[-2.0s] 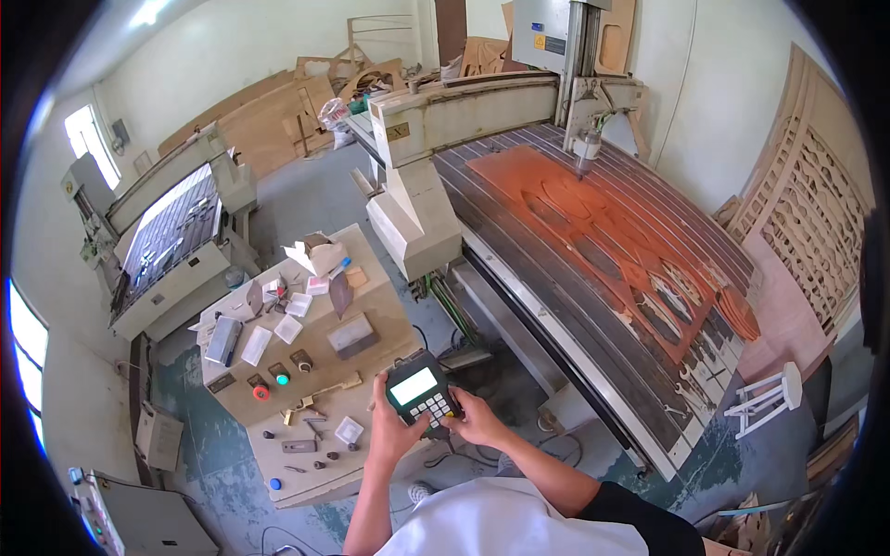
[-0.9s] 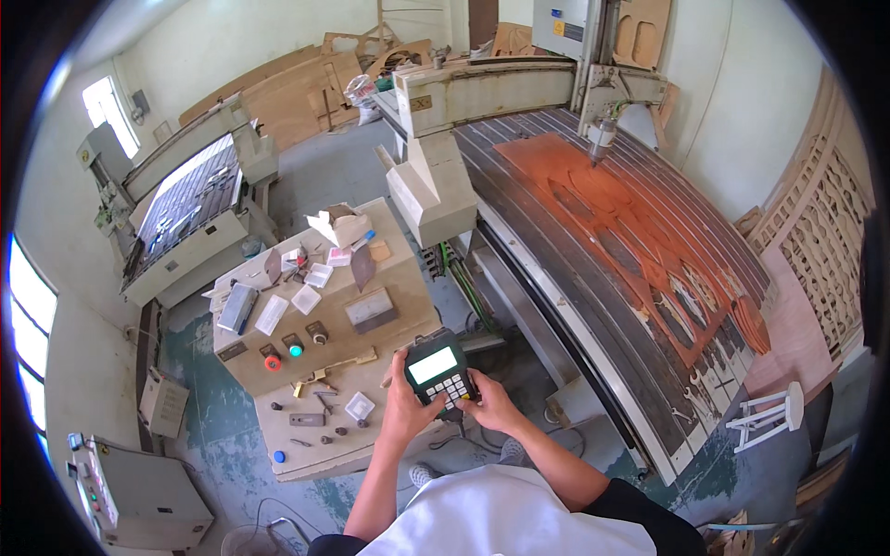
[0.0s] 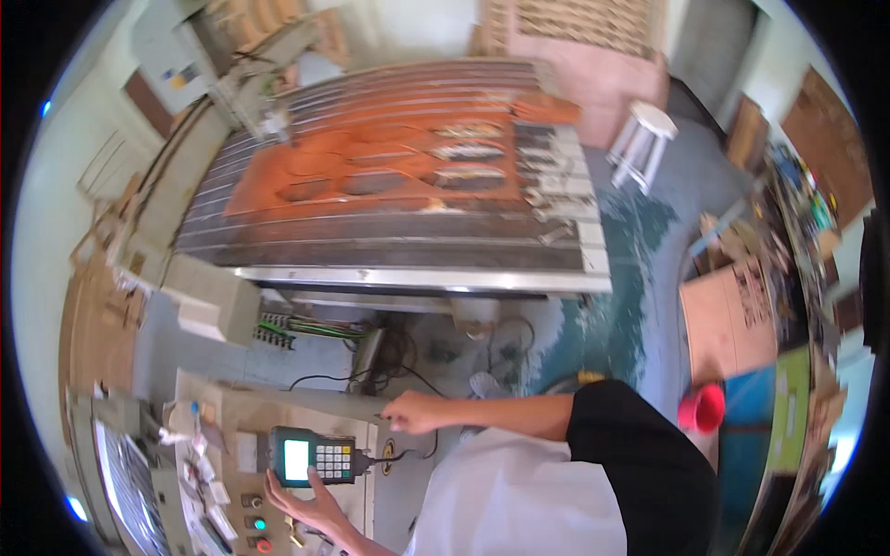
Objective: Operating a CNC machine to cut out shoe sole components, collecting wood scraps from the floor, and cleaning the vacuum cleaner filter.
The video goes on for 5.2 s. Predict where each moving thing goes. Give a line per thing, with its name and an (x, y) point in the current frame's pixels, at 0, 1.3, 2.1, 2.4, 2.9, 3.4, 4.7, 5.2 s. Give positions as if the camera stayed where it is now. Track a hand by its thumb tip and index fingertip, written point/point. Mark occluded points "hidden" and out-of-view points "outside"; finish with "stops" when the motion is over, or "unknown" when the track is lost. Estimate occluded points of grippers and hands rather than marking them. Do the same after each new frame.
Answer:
left hand: (305, 474)/(270, 472) (422, 381)/(411, 369) (550, 369)/(538, 368) (606, 407)/(597, 412) (682, 410)/(677, 422) (681, 403)/(677, 415) (665, 419)/(664, 417) (669, 410)/(666, 409)
right hand: (397, 429)/(388, 417) (615, 324)/(616, 322) (592, 284)/(579, 258) (589, 280)/(571, 253) (573, 258)/(556, 239) (577, 265)/(556, 238) (589, 284)/(565, 255) (587, 282)/(562, 255)

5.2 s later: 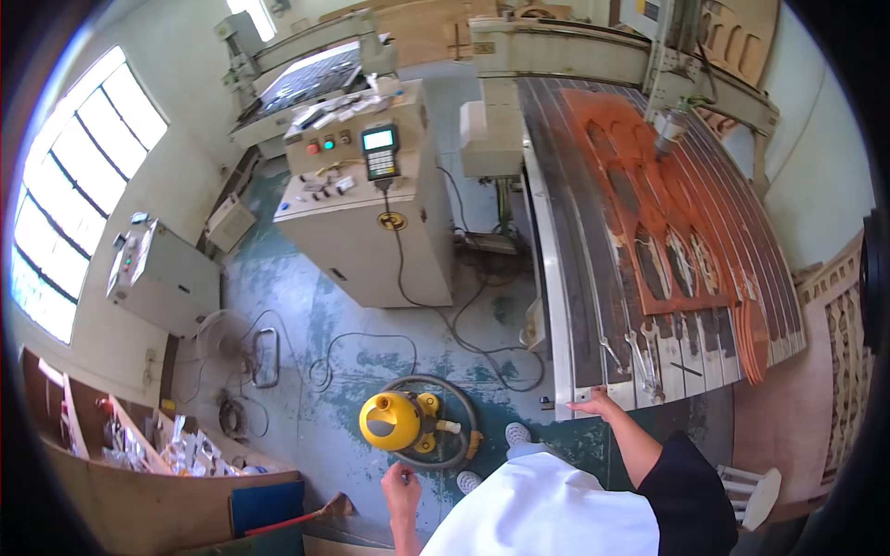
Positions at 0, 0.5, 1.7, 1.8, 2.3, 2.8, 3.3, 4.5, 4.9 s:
left hand: (407, 476)/(409, 473) (407, 486)/(406, 480) (371, 190)/(362, 177) (372, 191)/(363, 177) (378, 186)/(370, 176) (382, 190)/(376, 179) (386, 190)/(381, 183) (380, 184)/(378, 175) (378, 181)/(378, 174)
right hand: (566, 409)/(595, 386) (565, 407)/(596, 385) (562, 422)/(600, 414) (561, 423)/(600, 416) (570, 414)/(590, 417) (481, 246)/(495, 237) (390, 174)/(403, 170) stops

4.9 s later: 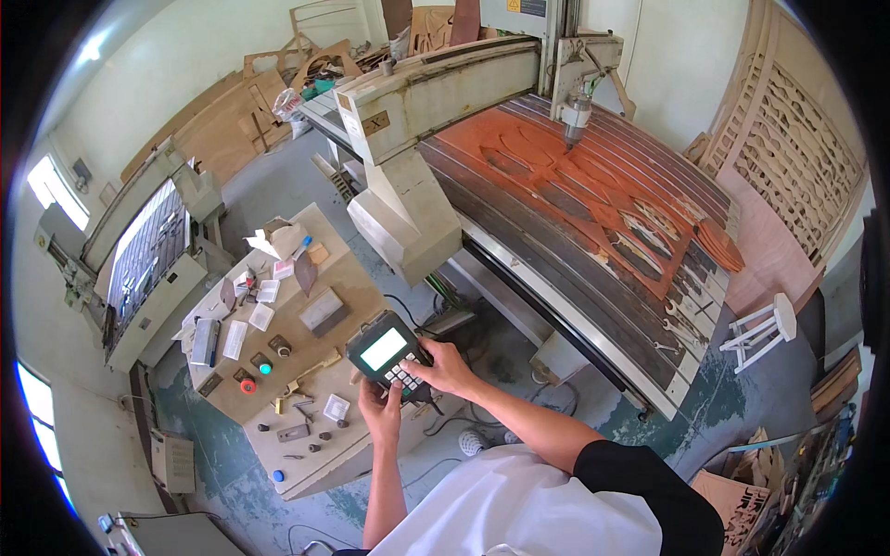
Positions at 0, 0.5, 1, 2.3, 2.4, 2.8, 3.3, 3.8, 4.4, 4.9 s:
left hand: (397, 382)/(384, 372) (388, 375)/(383, 369) (379, 385)/(371, 377) (526, 223)/(520, 213) (520, 230)/(510, 213) (510, 234)/(486, 206) unknown
right hand: (406, 364)/(412, 351) (407, 367)/(412, 351) (514, 367)/(518, 351) (574, 225)/(576, 225) (568, 193)/(571, 196) (553, 160)/(555, 162) (562, 155)/(562, 158) (567, 156)/(568, 157) (563, 155)/(563, 154) (558, 145)/(562, 146)

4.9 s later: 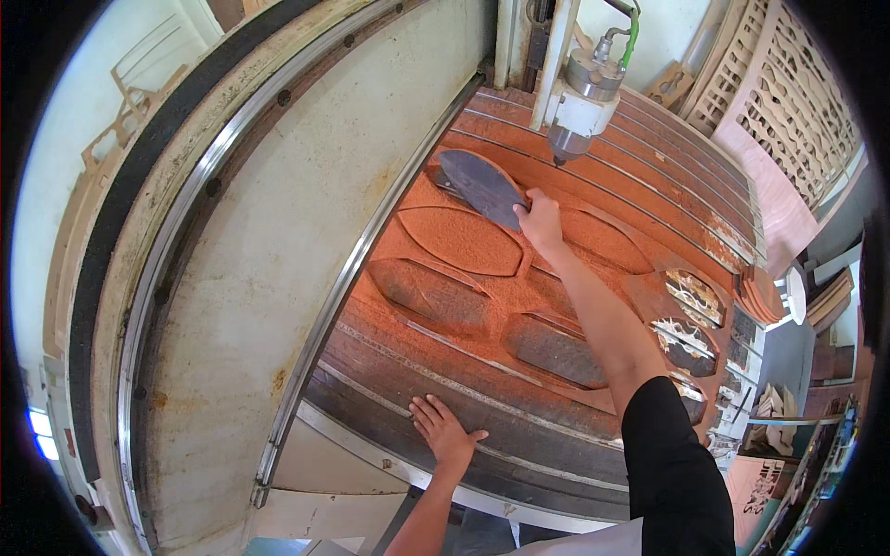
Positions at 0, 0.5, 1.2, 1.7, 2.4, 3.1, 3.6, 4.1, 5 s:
leaf-shaped reddish wooden cutout: (483, 188) (476, 190) (688, 346) (696, 385) (696, 385) (696, 385) (696, 385) (696, 385) hidden
leaf-shaped reddish wooden cutout: (460, 240) (460, 240) (460, 240) (460, 240) (462, 239) (447, 236) (442, 246) (437, 260) (688, 380)
right hand: (519, 200)/(528, 198) (508, 208)/(505, 216) (675, 397)/(679, 399) (610, 391)/(618, 382) (509, 254)/(521, 251) (492, 267)/(489, 254) (467, 289)/(473, 251) (463, 303)/(474, 252) (695, 415)/(690, 404)

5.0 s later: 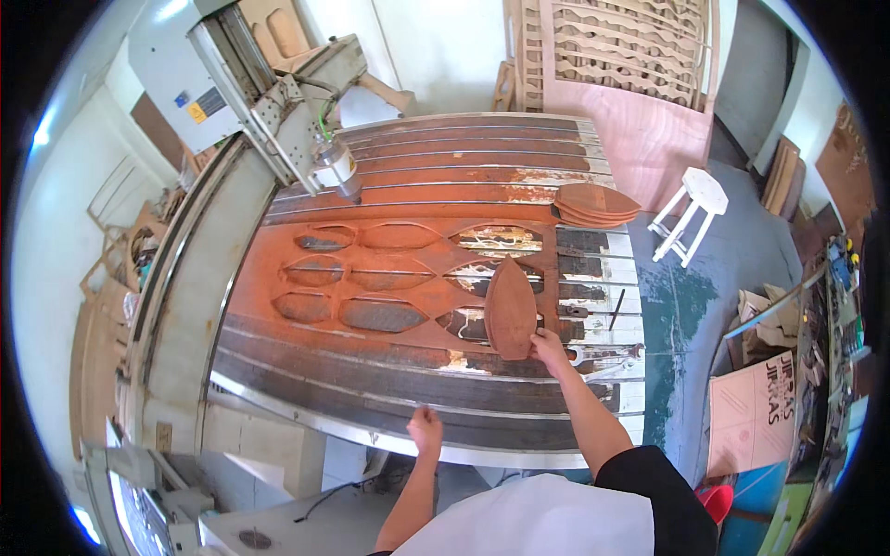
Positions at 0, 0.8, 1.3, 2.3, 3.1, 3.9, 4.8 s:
left hand: (433, 410)/(429, 412) outside outside outside outside outside outside
right hand: (532, 334)/(531, 328) (528, 413)/(525, 395) (485, 510)/(475, 498) (504, 458)/(496, 448) (500, 459)/(506, 455) (506, 474)/(509, 469) (505, 478)/(507, 471)

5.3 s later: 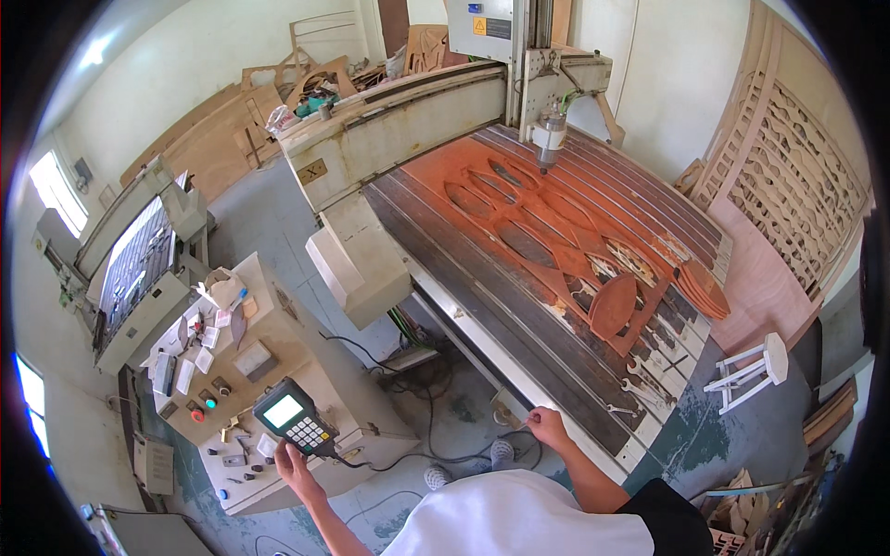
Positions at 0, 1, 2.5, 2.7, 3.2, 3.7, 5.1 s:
left hand: (293, 447)/(286, 438) (295, 445)/(298, 443) (321, 478)/(325, 490) (322, 479)/(318, 480) (320, 472)/(328, 475) (322, 488)/(321, 486) outside
right hand: (526, 420)/(531, 415) (524, 427)/(529, 424) (501, 414)/(505, 408) (495, 411)/(500, 408) (487, 406)/(490, 403) (454, 416)/(456, 408) (264, 545)/(263, 541)

